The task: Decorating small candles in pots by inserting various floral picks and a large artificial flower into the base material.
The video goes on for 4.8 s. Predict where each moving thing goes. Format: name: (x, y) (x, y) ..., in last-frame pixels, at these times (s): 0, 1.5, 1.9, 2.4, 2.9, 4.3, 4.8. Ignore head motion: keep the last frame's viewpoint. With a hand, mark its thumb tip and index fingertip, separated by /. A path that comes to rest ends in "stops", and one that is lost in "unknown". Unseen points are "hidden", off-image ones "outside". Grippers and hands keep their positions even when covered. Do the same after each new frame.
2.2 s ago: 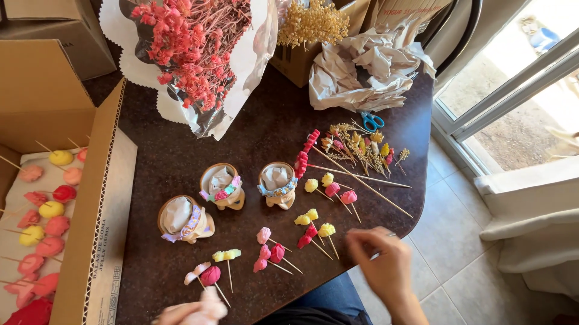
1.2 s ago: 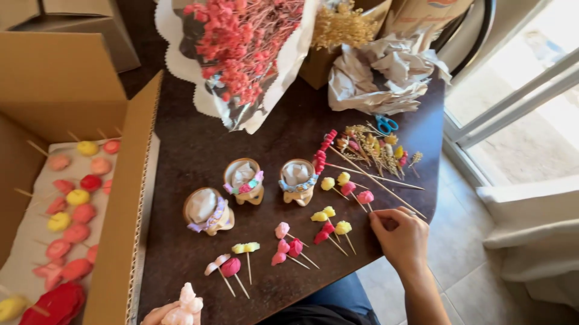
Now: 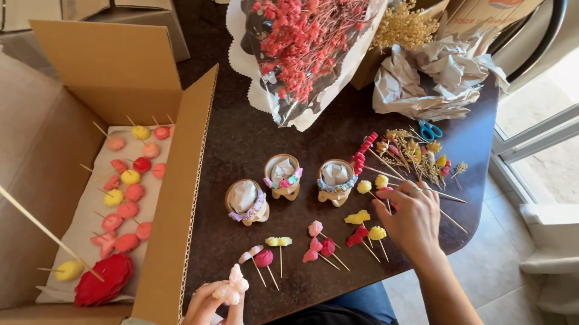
pale pink butterfly pick: (233, 285) (227, 295) (294, 299) (352, 304) (456, 225) (422, 207) (422, 207)
left hand: (238, 280)/(236, 295) (233, 294)/(235, 298) (297, 292)/(298, 309) (355, 304)/(355, 301) (377, 301)/(372, 302) (409, 252)/(405, 217) (408, 251)/(406, 230)
right hand: (376, 200)/(379, 194) (322, 262)/(331, 262) (328, 294)/(328, 284) (358, 300)/(364, 300) (444, 241)/(447, 244) (442, 207)/(439, 204) (402, 182)/(401, 186)

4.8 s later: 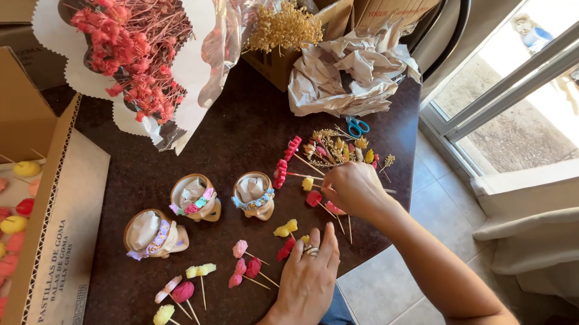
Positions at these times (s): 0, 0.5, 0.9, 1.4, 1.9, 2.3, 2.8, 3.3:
yellow ruffled flower pick: (308, 183) (354, 196) (339, 241) (290, 276) (303, 286) (306, 285) (311, 293) (315, 300)
deep pink tulip pick: (314, 198) (314, 198) (314, 198) (304, 194) (318, 220) (333, 221) (328, 215) (323, 211)
left hand: (337, 260)/(334, 237) (332, 249)/(333, 223) (348, 261)/(347, 247) (299, 286)/(298, 283) (311, 294)/(308, 290) (314, 291)/(312, 289) (312, 293)/(305, 305) (308, 304)/(301, 309)
right hand: (328, 186)/(329, 191) (361, 211)/(364, 213) (341, 259)/(343, 262) (309, 190)/(305, 187) (336, 239)/(334, 240) (345, 243)/(345, 249) (344, 236)/(347, 235) (311, 292)/(312, 300)

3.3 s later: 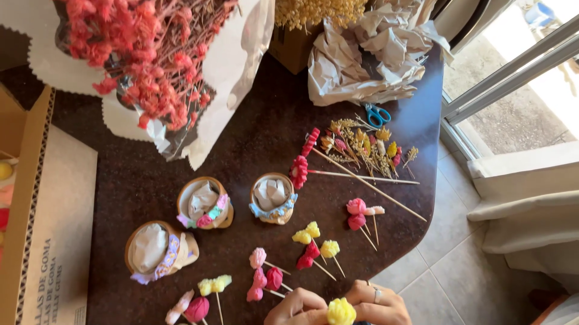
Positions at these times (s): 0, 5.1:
yellow ruffled flower pick: (341, 312) outside
left hand: (333, 315)/(326, 321) outside
right hand: (354, 321)/(347, 322) outside

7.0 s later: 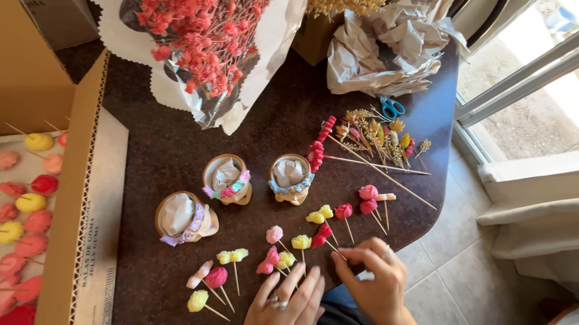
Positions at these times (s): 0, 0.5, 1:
left hand: (322, 304)/(322, 277) (323, 291)/(315, 267) outside
right hand: (334, 252)/(339, 254) (337, 242)/(345, 254) (335, 261)/(344, 277)

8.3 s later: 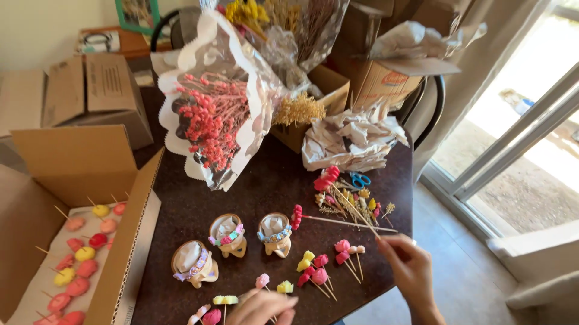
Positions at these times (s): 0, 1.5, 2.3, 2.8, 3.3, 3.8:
large red daisy on a skewer: (326, 178) (305, 290) (322, 310) (286, 280) (281, 275) (270, 291)
left hand: (289, 306)/(297, 297) (329, 321)/(342, 311) outside/(318, 314) (318, 302)/(331, 290) (319, 315)/outside outside
right hand: (379, 244)/(377, 242) (327, 315)/(314, 316) (322, 317)/(318, 313) (321, 305)/(316, 308) outside outside

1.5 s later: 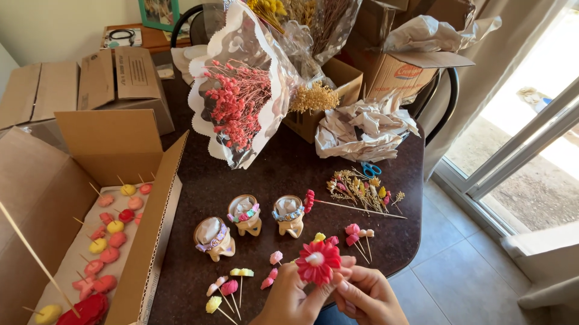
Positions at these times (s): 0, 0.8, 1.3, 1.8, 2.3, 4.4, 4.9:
large red daisy on a skewer: (318, 262) (332, 283) (300, 253) (296, 245) (286, 256) (325, 215) (325, 215)
broken wooden skewer piece: hidden hidden hidden hidden (385, 287) (296, 179) (296, 179)
left hand: (341, 279)/(352, 273) (322, 299)/(329, 283) (330, 266)/(342, 258) (332, 274)/(349, 293) (320, 291)/(335, 314) unknown
right hand: (338, 284)/(326, 286) (332, 288)/(329, 284) (332, 275)/(328, 278) (331, 291)/(333, 294) (345, 313)/(345, 320) (352, 217)/(353, 217) (353, 209)/(351, 209)

